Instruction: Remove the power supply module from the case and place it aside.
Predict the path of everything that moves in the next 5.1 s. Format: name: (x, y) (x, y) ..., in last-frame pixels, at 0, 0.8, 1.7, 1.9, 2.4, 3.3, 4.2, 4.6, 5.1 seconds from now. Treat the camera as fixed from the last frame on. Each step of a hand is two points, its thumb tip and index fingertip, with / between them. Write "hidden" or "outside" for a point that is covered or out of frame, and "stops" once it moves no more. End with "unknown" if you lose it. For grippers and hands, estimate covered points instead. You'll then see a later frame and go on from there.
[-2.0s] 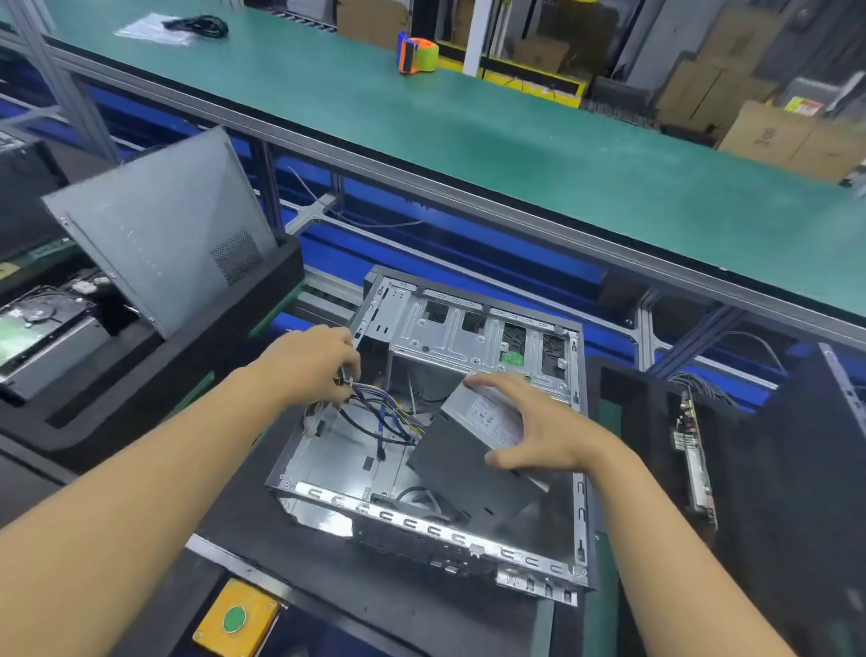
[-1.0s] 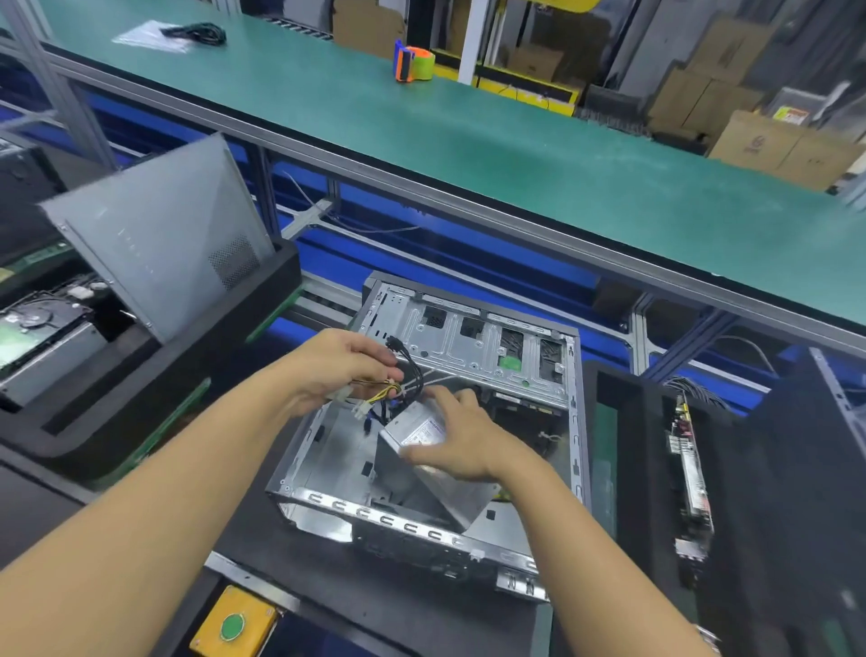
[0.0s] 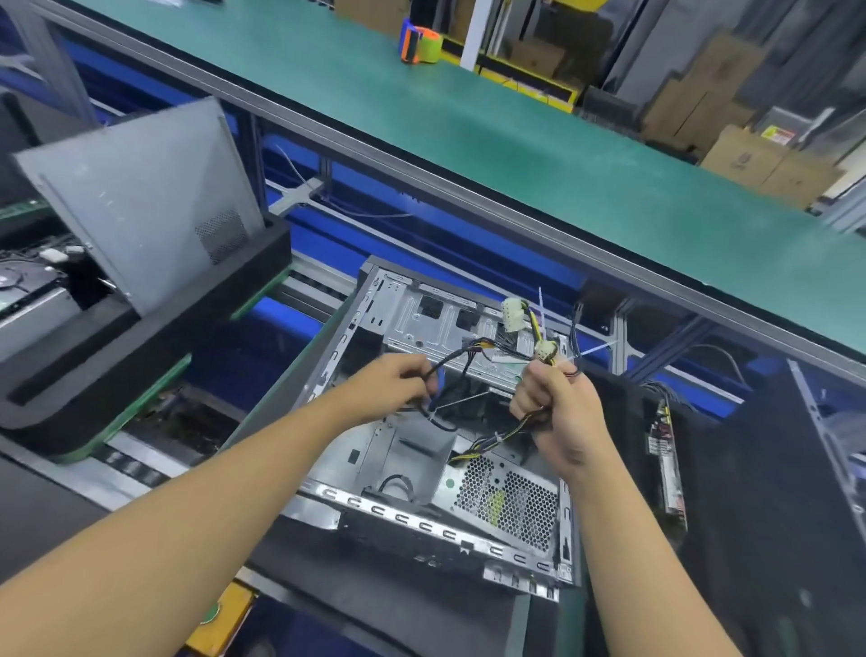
gray power supply unit with cables: (498, 494) (477, 494) stops
black and yellow cutting pliers: hidden hidden hidden hidden outside outside (379, 300) (475, 357) (441, 374)
left hand: (420, 390)/(434, 389) (312, 377)/(334, 375) outside outside outside outside (408, 331)/(394, 315) (431, 293)/(439, 300) (405, 343)/(402, 329)
right hand: (522, 366)/(549, 383) (443, 340)/(465, 373) (92, 625)/(105, 621) outside outside outside (360, 359)/(363, 304) (452, 390)/(455, 329) (439, 422)/(423, 360)

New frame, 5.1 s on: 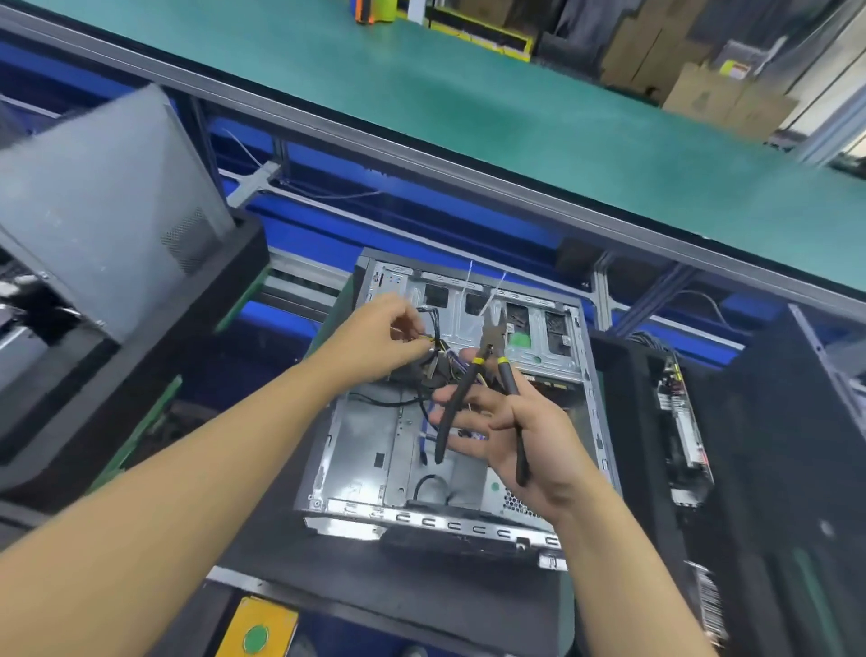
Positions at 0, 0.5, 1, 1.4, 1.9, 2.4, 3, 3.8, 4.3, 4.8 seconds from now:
black and yellow cutting pliers: (487, 379) (516, 415) (508, 444) (524, 434) (545, 430) (530, 428) (526, 433) (524, 437) (534, 443) (526, 442)
left hand: (426, 342)/(421, 328) (433, 366)/(436, 353) (439, 373)/(449, 356) (448, 374)/(463, 345) (467, 366)/(469, 354) (459, 365)/(455, 355) (465, 366)/(464, 352) (451, 379)/(462, 341) (447, 378)/(466, 356) (461, 377)/(479, 355)
right hand: (487, 427)/(455, 361) (534, 466)/(486, 407) (526, 475)/(471, 446) (548, 461)/(485, 437) (570, 462)/(509, 445) (557, 458)/(493, 439) (507, 436)/(495, 449) (506, 453)/(480, 452) (519, 451)/(493, 457) (519, 457)/(487, 451)

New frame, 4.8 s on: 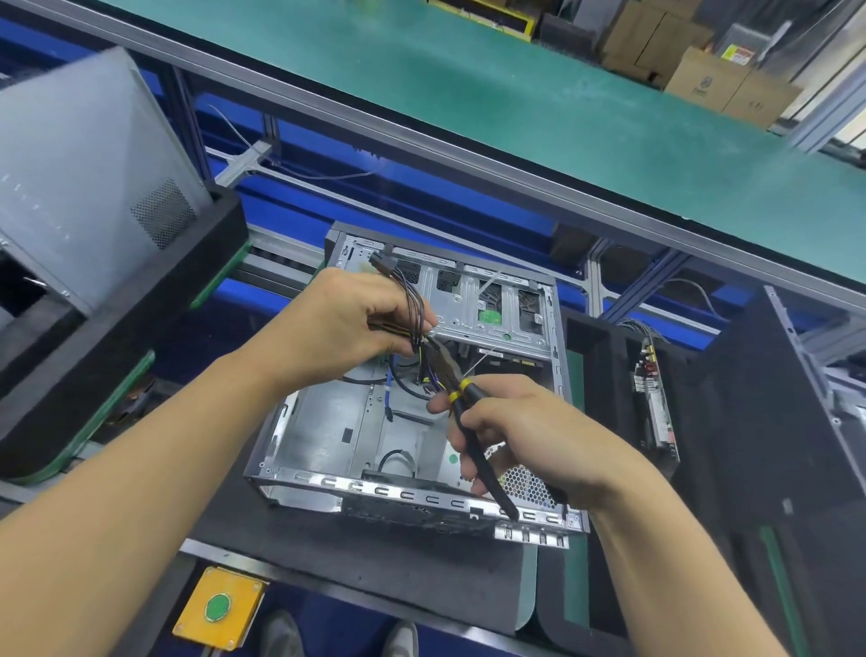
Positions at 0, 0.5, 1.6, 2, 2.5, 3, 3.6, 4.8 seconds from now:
gray power supply unit with cables: (501, 474) (501, 474) (501, 474) (501, 474) (501, 474) (506, 457) (481, 397) (274, 337)
black and yellow cutting pliers: (464, 406) (470, 406) (476, 394) (484, 339) (591, 335) (621, 337) (626, 369) (384, 527)
left hand: (410, 345)/(428, 322) (416, 355)/(423, 328) (402, 347)/(399, 315) (382, 334)/(400, 318) (314, 307)/(322, 310) (463, 486)/(481, 377) (439, 391)/(416, 312) (286, 229)/(249, 228)
right hand: (464, 424)/(433, 419) (447, 402)/(436, 424) (450, 393)/(431, 411) (439, 368)/(457, 350) (548, 338)/(559, 329) (571, 344)/(577, 328) (591, 362)/(598, 353) (393, 514)/(380, 524)

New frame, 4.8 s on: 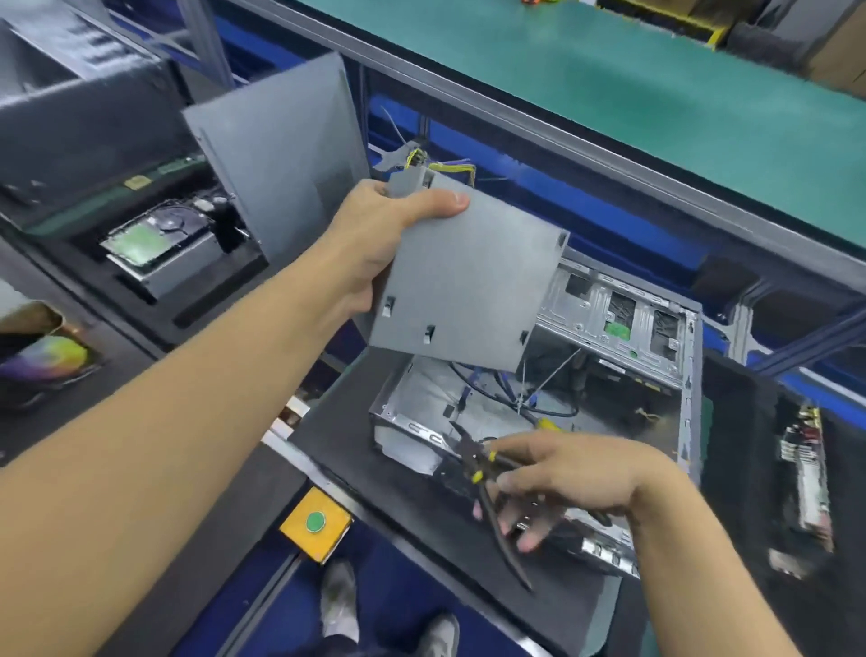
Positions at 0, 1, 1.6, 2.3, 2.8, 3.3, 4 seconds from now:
gray power supply unit with cables: (467, 274) outside (106, 264) outside outside outside outside
black and yellow cutting pliers: (492, 485) (188, 480) (169, 487) hidden hidden hidden hidden
left hand: (468, 199)/(428, 199) (141, 268)/(127, 263) (228, 217)/(239, 200) (723, 401)/(802, 317) (767, 444)/(860, 475) outside/(853, 376) outside
right hand: (494, 483)/(479, 488) (219, 474)/(236, 450) (275, 467)/(270, 479) outside/(853, 289) outside/(827, 436) outside outside

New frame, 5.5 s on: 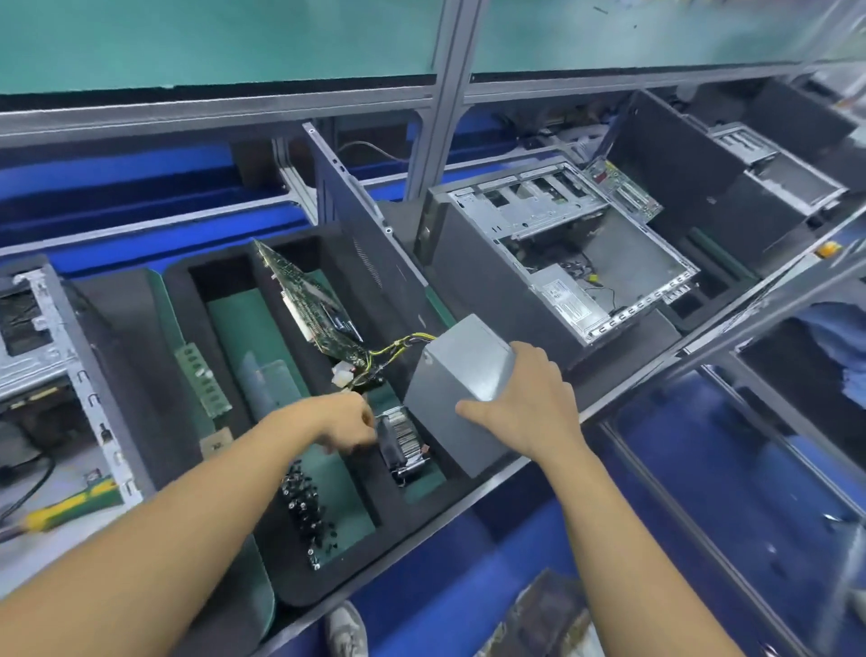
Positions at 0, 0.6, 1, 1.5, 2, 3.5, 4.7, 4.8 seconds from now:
gray power supply unit with cables: (463, 390) (464, 396) (459, 379) (424, 408) (462, 366) (219, 325) (223, 266) (226, 271)
finned metal heatsink: (402, 442) (416, 453) (395, 414) (303, 420) (417, 439) (401, 443) stops
left hand: (364, 434)/(364, 446) (421, 470)/(388, 404) (414, 443)/(377, 385) (325, 435)/(278, 386) (424, 465)/(396, 409) (95, 85)/(110, 96) (165, 246)/(162, 226) (178, 263)/(168, 238)
right hand: (458, 405)/(499, 362) (453, 409)/(506, 365) (449, 383)/(504, 352) (413, 405)/(469, 376) (443, 372)/(505, 342) (181, 311)/(265, 279) (197, 296)/(222, 250) (202, 308)/(228, 263)

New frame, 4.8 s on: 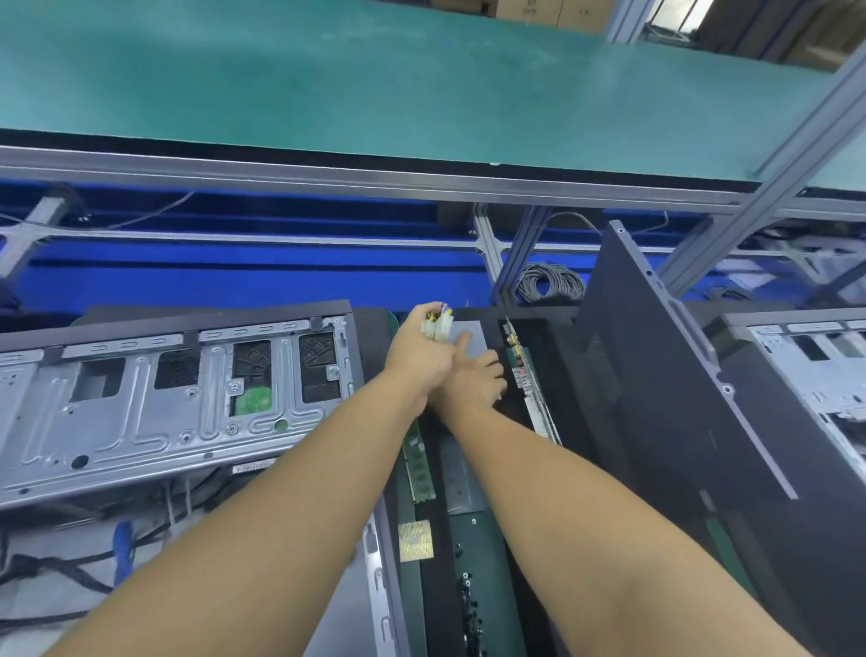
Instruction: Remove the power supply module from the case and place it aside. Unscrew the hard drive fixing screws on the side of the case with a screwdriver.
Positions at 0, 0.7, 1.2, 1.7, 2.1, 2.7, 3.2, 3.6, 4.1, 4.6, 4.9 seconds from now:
gray power supply unit with cables: (464, 341) (465, 364) stops
green and yellow screwdriver: (294, 569) (294, 569) (294, 569) (269, 576) (288, 651) outside outside outside outside outside outside
right hand: (435, 374)/(470, 334) (332, 422)/(290, 380) (173, 525)/(169, 470) (291, 587)/(296, 545) (287, 627)/(310, 656) outside outside outside outside outside outside

